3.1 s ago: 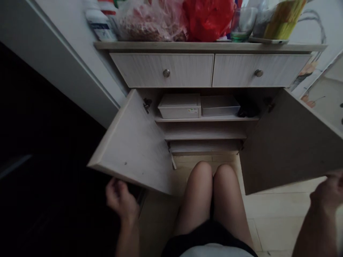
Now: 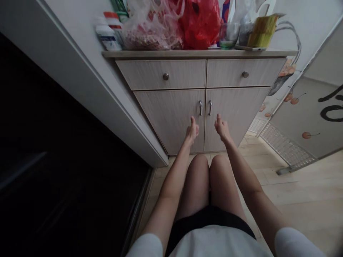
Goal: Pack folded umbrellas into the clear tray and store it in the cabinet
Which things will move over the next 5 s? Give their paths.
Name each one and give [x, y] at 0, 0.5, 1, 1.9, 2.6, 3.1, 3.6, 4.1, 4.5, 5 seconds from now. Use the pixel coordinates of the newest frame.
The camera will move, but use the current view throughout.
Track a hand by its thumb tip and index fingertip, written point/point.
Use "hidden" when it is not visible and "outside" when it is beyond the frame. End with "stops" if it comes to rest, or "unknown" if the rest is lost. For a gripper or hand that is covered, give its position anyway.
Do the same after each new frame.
light wood cabinet door: [174, 120] [174, 120] [174, 119] [172, 128] [139, 143] [126, 147] [118, 144] stops
light wood cabinet door: [233, 118] [233, 118] [232, 117] [239, 120] [267, 134] [282, 135] [280, 129] stops
clear plastic tray: [212, 104] [212, 104] [212, 104] [212, 104] [212, 104] [212, 104] [212, 104] [215, 105] [216, 104] [214, 123]
left hand: [192, 117]/[198, 132] [194, 104]/[200, 116] [198, 104]/[200, 115] [189, 130]/[191, 134] [126, 161]/[126, 159] [107, 157]/[105, 152] unknown

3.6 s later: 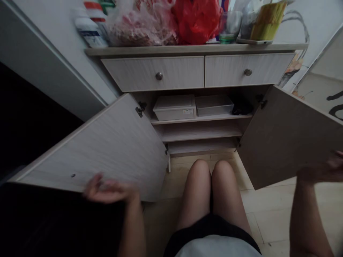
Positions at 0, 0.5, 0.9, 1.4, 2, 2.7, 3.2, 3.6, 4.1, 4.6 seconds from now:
clear plastic tray: [214, 106] [215, 106] [216, 105] [215, 127] [208, 155] [208, 152] [207, 150] [207, 150] [208, 152] [208, 154]
black patterned folded umbrella: hidden hidden hidden hidden hidden hidden hidden [229, 105] [213, 135] [207, 148]

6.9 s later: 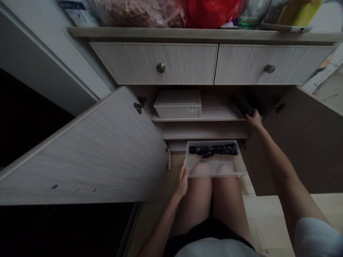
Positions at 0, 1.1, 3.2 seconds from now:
navy plaid folded umbrella: [243, 106] [212, 161] [214, 161]
right hand: [246, 115]/[249, 110] [229, 165]/[224, 159] unknown

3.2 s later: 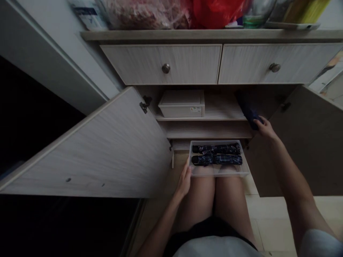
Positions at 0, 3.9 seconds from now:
clear plastic tray: [218, 158] [250, 150]
white plastic storage case: [182, 104] [182, 138]
black patterned folded umbrella: [216, 148] [250, 140]
navy plaid folded umbrella: [217, 160] [248, 151]
left hand: [189, 165]/[190, 156] [153, 141]/[161, 140]

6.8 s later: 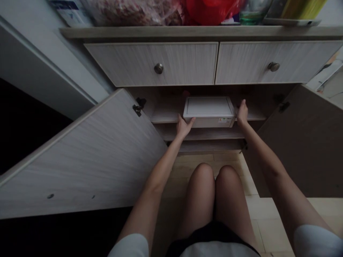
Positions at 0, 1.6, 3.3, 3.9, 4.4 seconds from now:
light wood cabinet door: [96, 161] [96, 161] [115, 158] [165, 134] [174, 125]
light wood cabinet door: [305, 143] [305, 143] hidden [262, 126] [250, 125]
white plastic storage case: [209, 112] [208, 103] [211, 105] [211, 105] hidden
left hand: [195, 119]/[186, 114] [204, 108]/[198, 97] [79, 199]/[81, 202] [185, 155]/[183, 152] [207, 123]/[206, 124]
right hand: [243, 103]/[240, 98] [212, 108]/[217, 98] unknown

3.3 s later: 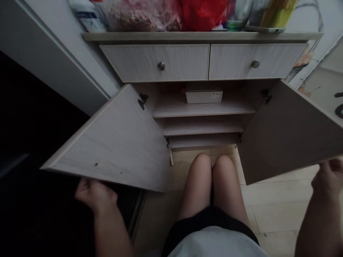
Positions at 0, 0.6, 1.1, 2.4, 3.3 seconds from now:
light wood cabinet door: [122, 143] [166, 123] [173, 117] [171, 115] [172, 114]
light wood cabinet door: hidden [249, 115] [239, 115] hidden [238, 113]
left hand: [98, 168]/[100, 171] [183, 138]/[181, 137] [202, 113]/[202, 115] [203, 105]/[203, 105] [194, 115]/[196, 106]

